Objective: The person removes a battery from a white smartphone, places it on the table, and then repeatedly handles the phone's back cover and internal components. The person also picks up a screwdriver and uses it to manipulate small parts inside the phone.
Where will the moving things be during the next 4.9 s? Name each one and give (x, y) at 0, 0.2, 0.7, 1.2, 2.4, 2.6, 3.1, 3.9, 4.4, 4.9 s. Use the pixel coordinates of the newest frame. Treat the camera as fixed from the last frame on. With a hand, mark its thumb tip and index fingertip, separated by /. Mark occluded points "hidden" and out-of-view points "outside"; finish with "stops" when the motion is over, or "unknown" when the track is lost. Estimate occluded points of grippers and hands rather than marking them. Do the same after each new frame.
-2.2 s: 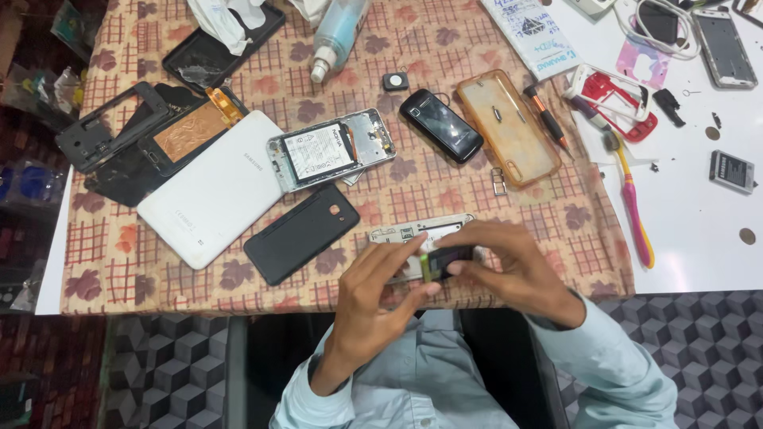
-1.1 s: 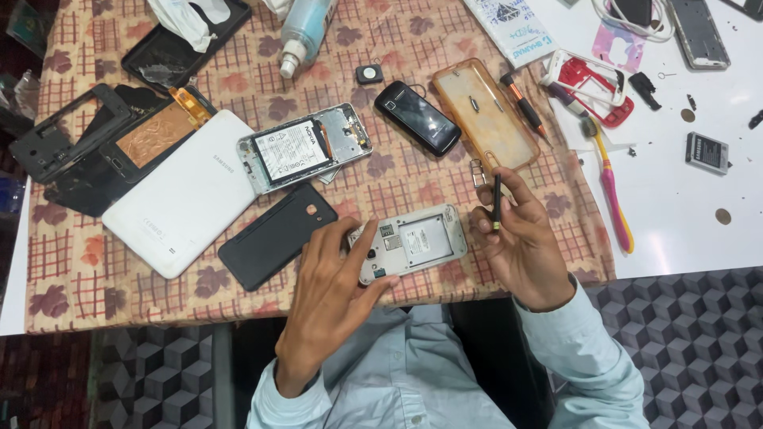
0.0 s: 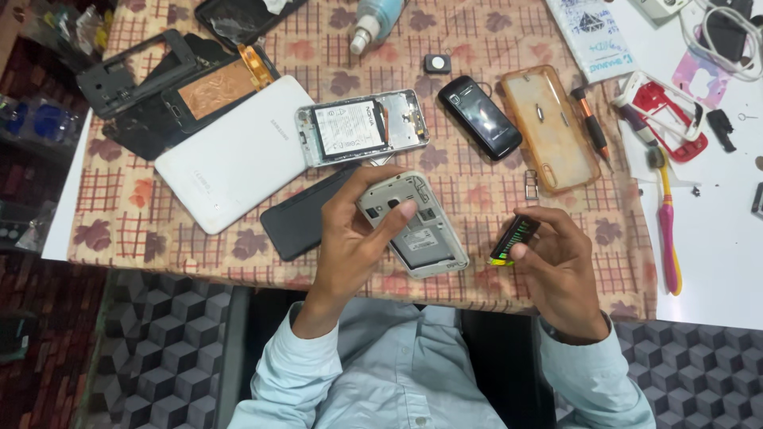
black battery with yellow-green stripe: (513, 240) (514, 238) (503, 227) (529, 234) (496, 244) (476, 246) (446, 237) (496, 218) (493, 273) (495, 247)
left hand: (413, 206)/(407, 177) (419, 208)/(411, 177) (427, 203)/(418, 177) (426, 204)/(417, 174) (424, 208)/(414, 168) (421, 204)/(408, 157) (418, 206)/(409, 157) (415, 202)/(412, 158) (415, 205)/(412, 166) (413, 205)/(412, 167)
right hand: (512, 249)/(520, 211) (526, 241)/(521, 202) (514, 253)/(499, 192) (531, 237)/(504, 235) (500, 254)/(496, 239) (488, 248)/(473, 227) (475, 231)/(463, 212) (509, 203)/(496, 190) (515, 303)/(514, 306) (508, 251)/(534, 242)

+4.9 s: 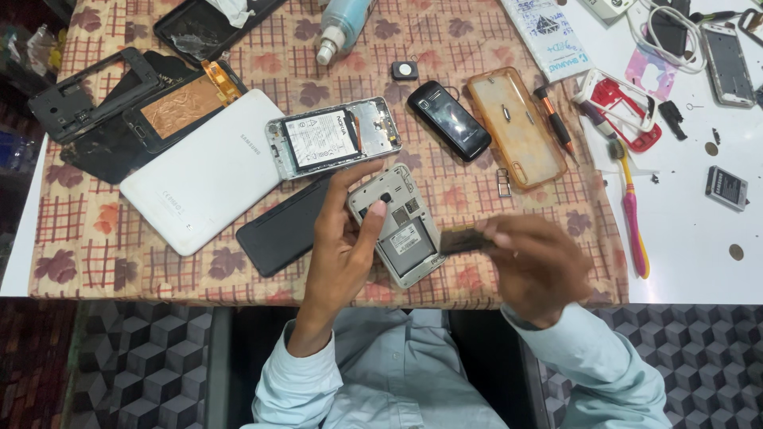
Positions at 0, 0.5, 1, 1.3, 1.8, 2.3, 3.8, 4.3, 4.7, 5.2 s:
white smartphone with open back: (397, 225) (410, 232) (420, 238) (416, 236) (413, 237) (406, 235) (427, 239) (435, 243) (436, 241) (429, 242)
black battery with yellow-green stripe: (466, 241) (499, 237) (488, 246) (491, 238) (483, 252) (459, 264) (449, 267) (486, 313) (467, 278) (436, 263)
left hand: (383, 205)/(380, 166) (402, 221)/(402, 186) (419, 233)/(417, 191) (409, 222)/(399, 170) (403, 213)/(397, 169) (397, 207)/(390, 164) (413, 216)/(398, 189) stops
right hand: (479, 244)/(502, 234) (500, 228)/(519, 174) (487, 263)/(507, 210) (497, 247)/(504, 217) (479, 259)/(488, 237) (471, 301)/(456, 252) (463, 290)/(458, 282) (501, 318)/(511, 334) (486, 289)/(481, 294) (451, 291)/(438, 272)

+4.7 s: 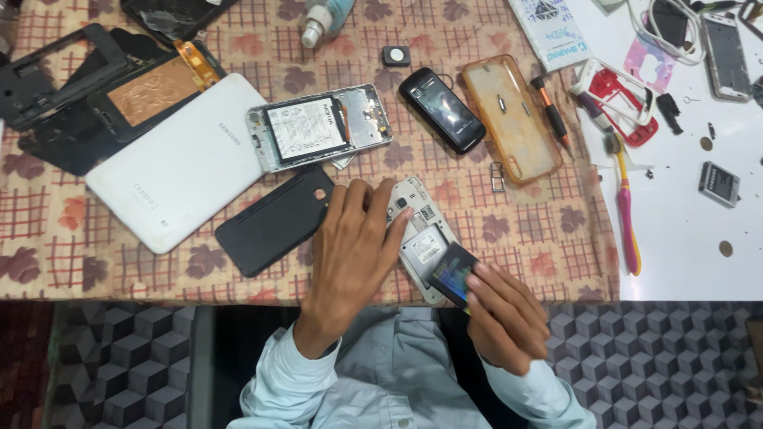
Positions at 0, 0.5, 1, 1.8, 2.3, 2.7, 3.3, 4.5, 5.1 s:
white smartphone with open back: (426, 238) (419, 239) (419, 241) (419, 241) (417, 239) (414, 234) (421, 227) (429, 216) (429, 216)
black battery with yellow-green stripe: (457, 275) (425, 261) (425, 257) (421, 257) (421, 258) (423, 255) (441, 244) (447, 227) (447, 225)
black phone back cover: (277, 222) (277, 222) (277, 222) (277, 222) (277, 222) (277, 222) (277, 222) (274, 224) (308, 205)
left hand: (406, 214)/(388, 183) (402, 212)/(388, 186) (401, 211)/(388, 196) (408, 216)/(391, 196) (384, 253)/(404, 209) (407, 297)/(416, 263) (430, 283)/(436, 245) (292, 262)/(273, 205) (275, 229)/(279, 217)
right hand: (476, 287)/(472, 292) (441, 289)/(428, 271) (442, 291)/(429, 271) (442, 282)/(432, 270) (436, 325)/(426, 270) (427, 333)/(432, 256) (439, 291)/(444, 244) (454, 260)/(454, 224) (454, 257)/(456, 224)

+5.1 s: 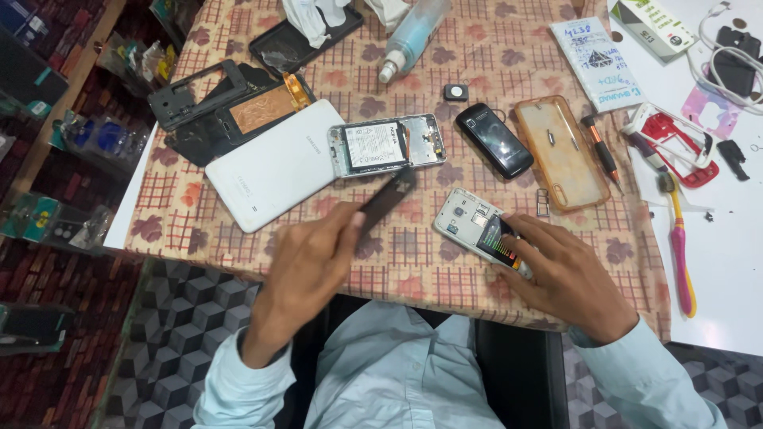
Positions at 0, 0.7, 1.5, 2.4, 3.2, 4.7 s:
white smartphone with open back: (484, 231) (520, 260) (491, 233) (490, 235) (489, 236) (485, 247)
black battery with yellow-green stripe: (501, 241) (482, 261) stops
black phone back cover: (381, 203) (479, 218) (491, 230) stops
left hand: (353, 219)/(356, 212) (472, 253)/(467, 236) (448, 241)/(459, 198) (448, 241)/(456, 205) (453, 243)/(463, 204) (435, 243)/(463, 216)
right hand: (505, 273)/(509, 241) (474, 275)/(500, 199) (505, 278)/(503, 220) (500, 270)/(500, 224) (515, 282)/(510, 237) (527, 278)/(508, 235)

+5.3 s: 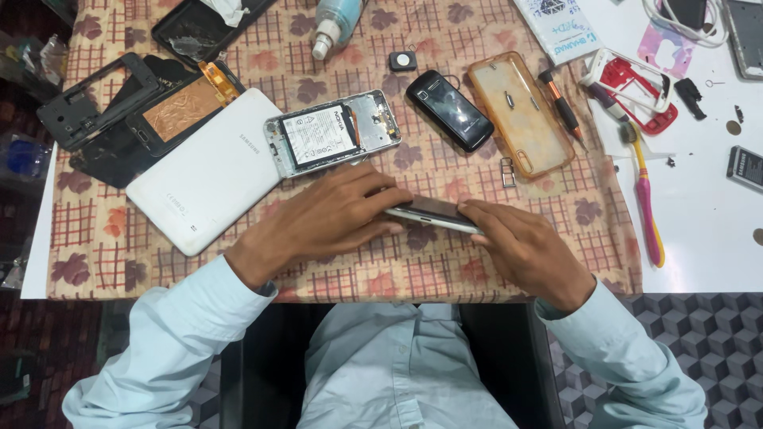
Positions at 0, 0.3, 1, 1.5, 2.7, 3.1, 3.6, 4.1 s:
white smartphone with open back: (434, 219) (432, 225) (428, 253) (426, 248) (425, 241) (426, 242) (444, 233) (433, 225)
black battery with yellow-green stripe: hidden hidden hidden hidden (443, 243) (443, 243) (457, 226) (450, 218)
black phone back cover: (434, 209) (432, 216) (428, 243) (426, 243) (460, 185) stops
left hand: (393, 232)/(406, 198) (378, 222)/(399, 204) (370, 257)/(401, 219) (383, 279)/(412, 201) (383, 274)/(406, 205) (382, 275)/(397, 212) (397, 259)/(396, 226) (393, 240)/(403, 220)
right hand: (475, 236)/(465, 206) (477, 243)/(467, 216) (446, 282)/(444, 229) (442, 282)/(438, 233) (531, 98)/(528, 94) (503, 68)/(500, 59) (504, 77)/(507, 70) (467, 214)/(461, 206)

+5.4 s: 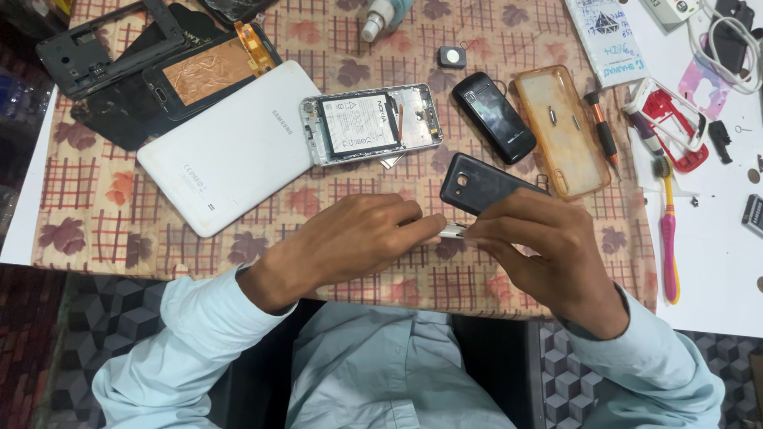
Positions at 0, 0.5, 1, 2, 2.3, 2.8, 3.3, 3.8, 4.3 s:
left hand: (416, 235)/(439, 218) (416, 233)/(436, 218) (418, 237)/(438, 220) (413, 234)/(431, 221) (413, 236)/(432, 223) (416, 238)/(432, 225) (413, 238)/(433, 224) (439, 250)/(452, 234) (451, 250)/(452, 238)

